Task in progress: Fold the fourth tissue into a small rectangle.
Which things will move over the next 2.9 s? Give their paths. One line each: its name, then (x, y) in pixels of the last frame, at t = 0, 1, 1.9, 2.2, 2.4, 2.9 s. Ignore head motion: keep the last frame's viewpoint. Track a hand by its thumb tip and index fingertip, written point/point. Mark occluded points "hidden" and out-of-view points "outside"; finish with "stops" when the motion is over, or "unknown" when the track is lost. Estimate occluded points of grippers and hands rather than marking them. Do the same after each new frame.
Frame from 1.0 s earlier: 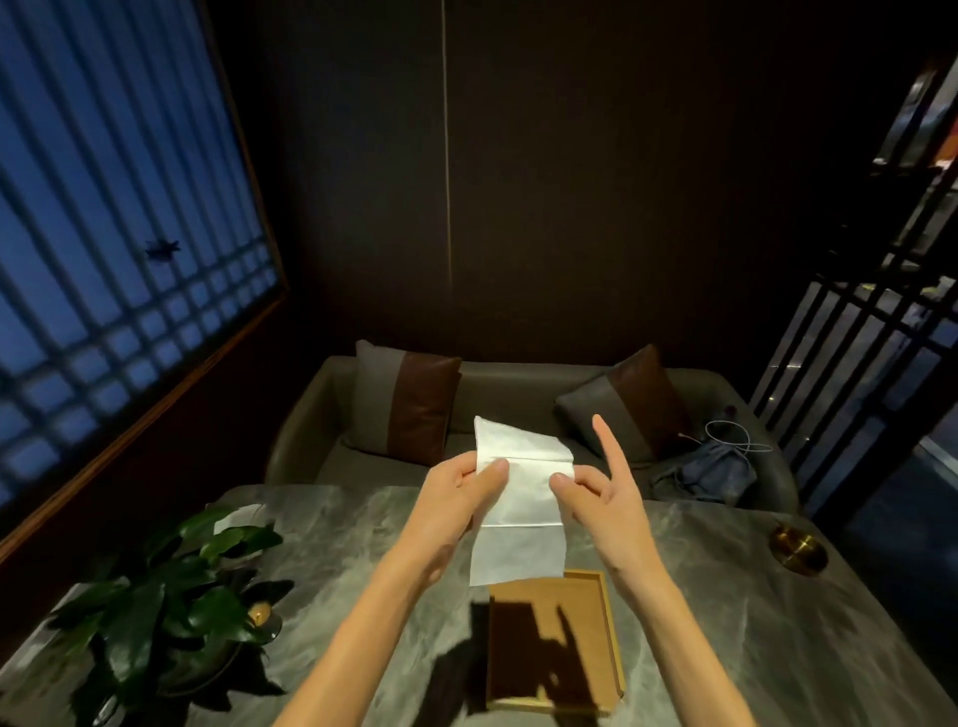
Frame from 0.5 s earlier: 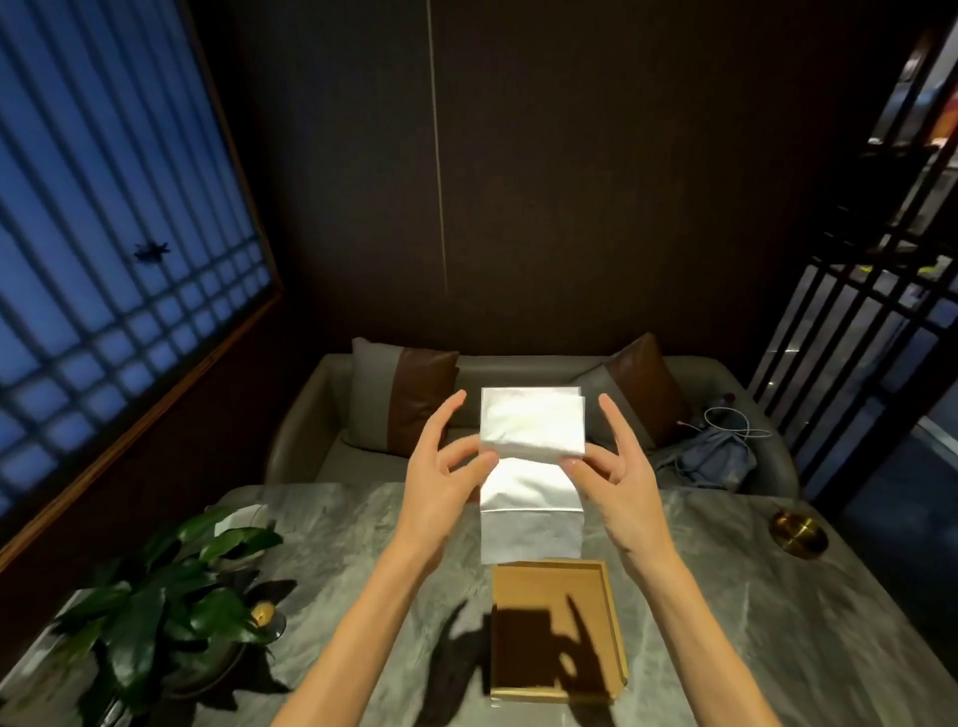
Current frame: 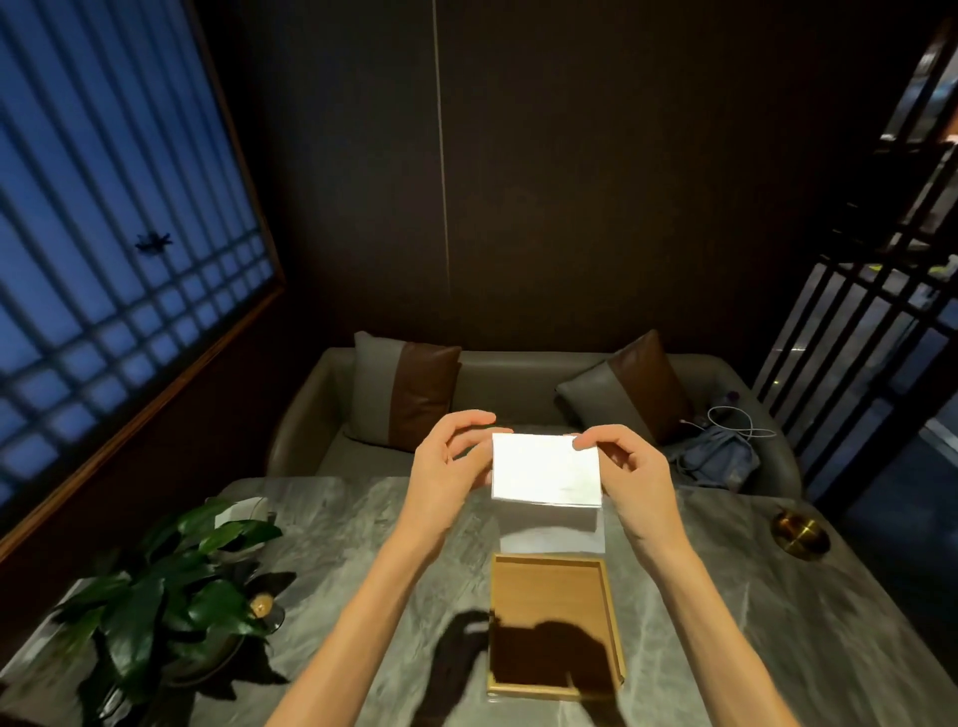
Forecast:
white tissue: (546, 484) (553, 483) (542, 497) (539, 492) (536, 493) (522, 572)
left hand: (497, 436)/(495, 416) (518, 472)/(522, 439) (532, 468)/(540, 467) (525, 455)/(543, 454) (520, 457)/(533, 478) (511, 540)/(510, 524)
right hand: (588, 448)/(572, 445) (566, 467)/(566, 444) (555, 464)/(557, 413) (554, 449)/(547, 414) (555, 453)/(565, 416) (538, 570)/(548, 532)

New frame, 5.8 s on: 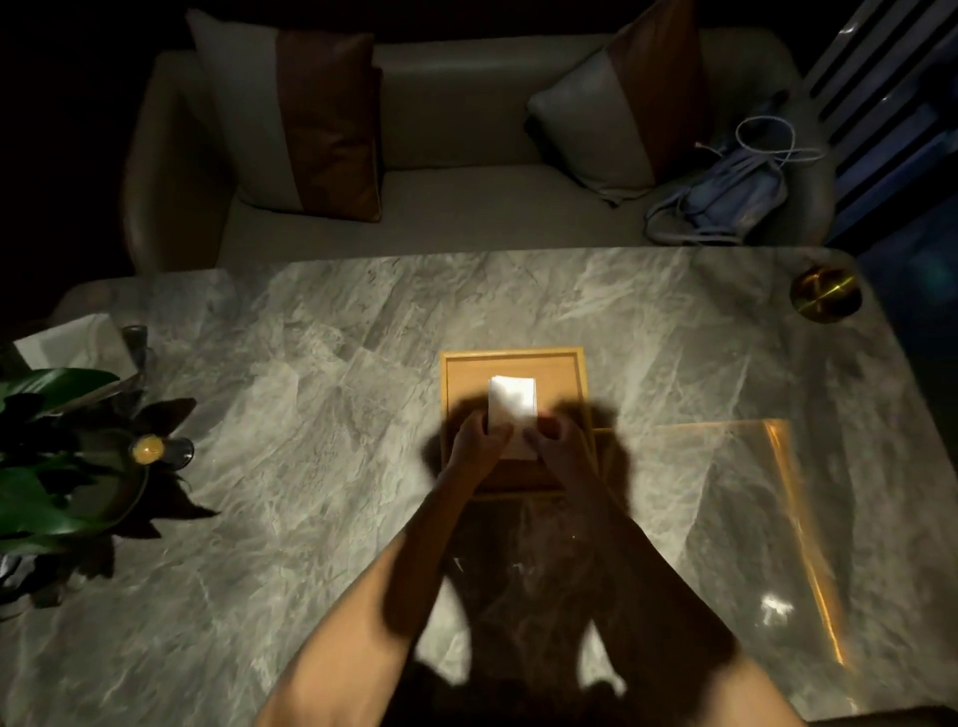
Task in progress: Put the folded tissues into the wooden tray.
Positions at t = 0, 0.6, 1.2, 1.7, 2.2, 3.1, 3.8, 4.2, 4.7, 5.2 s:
square wooden tray: (516, 421) (516, 421) (516, 421) (516, 421) (516, 421) (516, 421) (516, 421) (516, 421) (516, 421) (513, 399)
left hand: (510, 423)/(490, 416) (506, 434)/(482, 401) (491, 448)/(480, 416) (505, 448)/(490, 413) (507, 449)/(494, 412) (501, 435)/(493, 398) (501, 468)/(493, 439) (501, 475)/(499, 452) (497, 479)/(491, 458) (441, 442)/(444, 436)
right hand: (526, 435)/(547, 424) (520, 429)/(540, 406) (529, 452)/(539, 422) (527, 446)/(540, 419) (534, 452)/(556, 403) (525, 439)/(540, 408) (536, 456)/(541, 444) (538, 465)/(545, 453) (540, 479)/(551, 452) (588, 434)/(584, 413)

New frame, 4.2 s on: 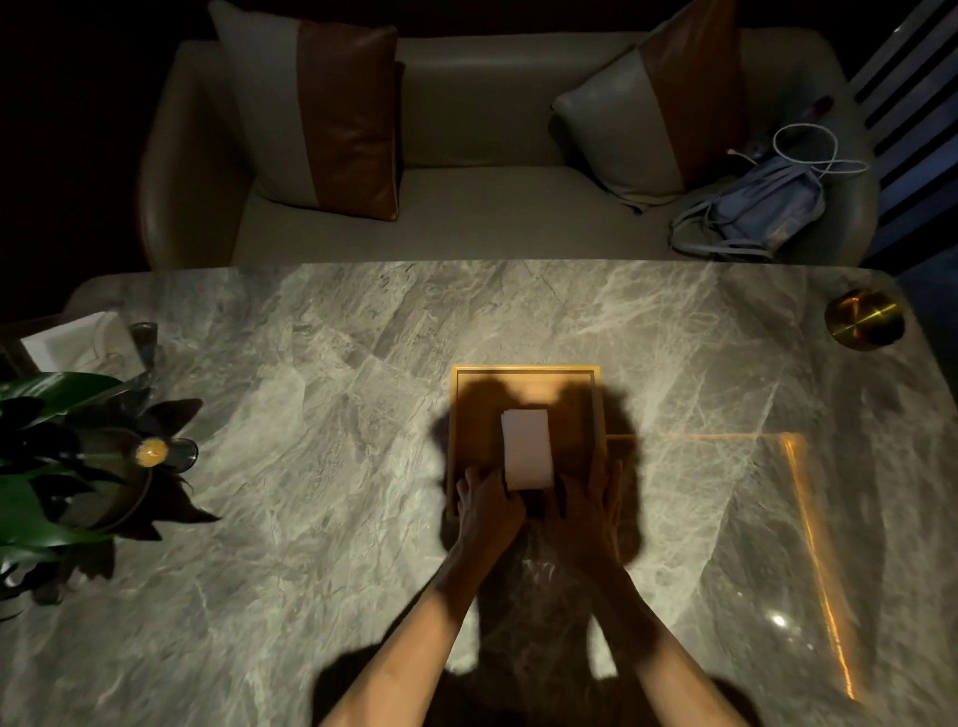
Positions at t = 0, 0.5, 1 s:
square wooden tray: (528, 442) (528, 442) (525, 416)
left hand: (509, 499)/(507, 473) (504, 503)/(499, 479) (447, 460)/(451, 453)
right hand: (548, 490)/(556, 476) (549, 505)/(562, 476) (602, 459)/(599, 436)

